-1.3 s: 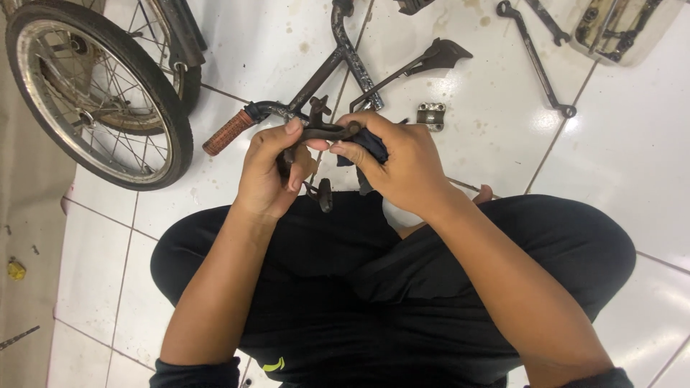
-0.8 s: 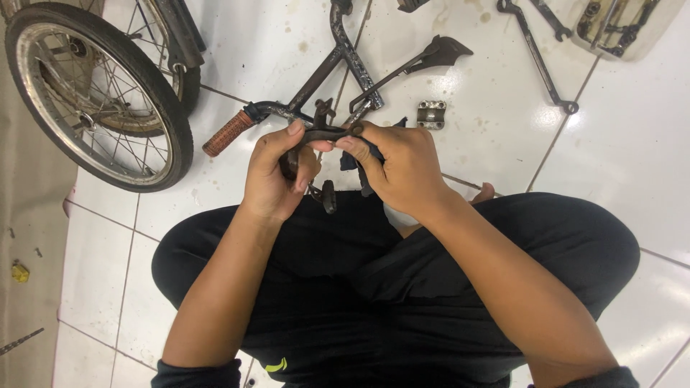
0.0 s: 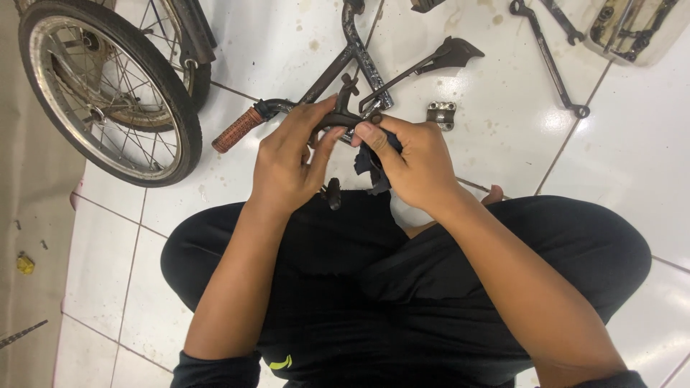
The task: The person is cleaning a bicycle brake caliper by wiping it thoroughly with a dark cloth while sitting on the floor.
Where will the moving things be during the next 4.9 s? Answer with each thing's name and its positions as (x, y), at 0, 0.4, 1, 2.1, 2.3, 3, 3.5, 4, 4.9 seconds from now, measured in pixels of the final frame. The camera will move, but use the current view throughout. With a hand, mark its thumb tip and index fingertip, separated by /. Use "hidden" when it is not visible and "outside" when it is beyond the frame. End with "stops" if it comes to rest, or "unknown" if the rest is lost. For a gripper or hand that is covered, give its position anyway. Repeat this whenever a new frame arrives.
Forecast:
rusty bicycle brake caliper: (336, 121) (335, 123) (331, 116) (340, 123) (342, 123) (336, 132) (354, 157) (372, 227) (388, 226)
dark cloth: (373, 165) (372, 165) (387, 133) (362, 120) (357, 139) (377, 159) (421, 193) (438, 285) (559, 360)
left hand: (339, 125)/(335, 97) (334, 124)/(327, 104) (324, 119)/(315, 104) (339, 132)/(337, 109) (331, 137)/(334, 109) (337, 141)/(329, 121) (354, 167)/(343, 142) (368, 249)/(350, 204) (380, 237)/(349, 219)
right hand: (362, 123)/(362, 155) (360, 123)/(361, 157) (395, 92)/(377, 81) (368, 128)/(387, 58) (357, 131)/(365, 63) (374, 159)/(350, 119) (407, 184)/(399, 153) (417, 247)/(402, 239) (530, 354)/(565, 298)

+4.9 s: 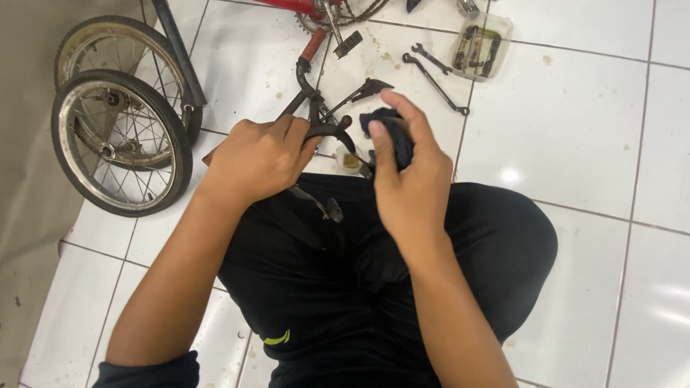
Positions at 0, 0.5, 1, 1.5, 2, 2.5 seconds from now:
rusty bicycle brake caliper: (320, 130) (329, 122) (332, 123) (334, 120) (330, 125) (330, 112)
dark cloth: (392, 135) (366, 113) (348, 114) (350, 104) stops
left hand: (315, 134)/(296, 130) (326, 124)/(312, 120) (330, 123)/(321, 119) (333, 119)/(326, 113) (329, 120)/(324, 112) (327, 113)/(317, 107)
right hand: (374, 128)/(382, 95) (350, 119)/(341, 88) (351, 119)/(340, 89) (353, 112)/(345, 81) (350, 117)/(337, 83) (357, 123)/(358, 73)

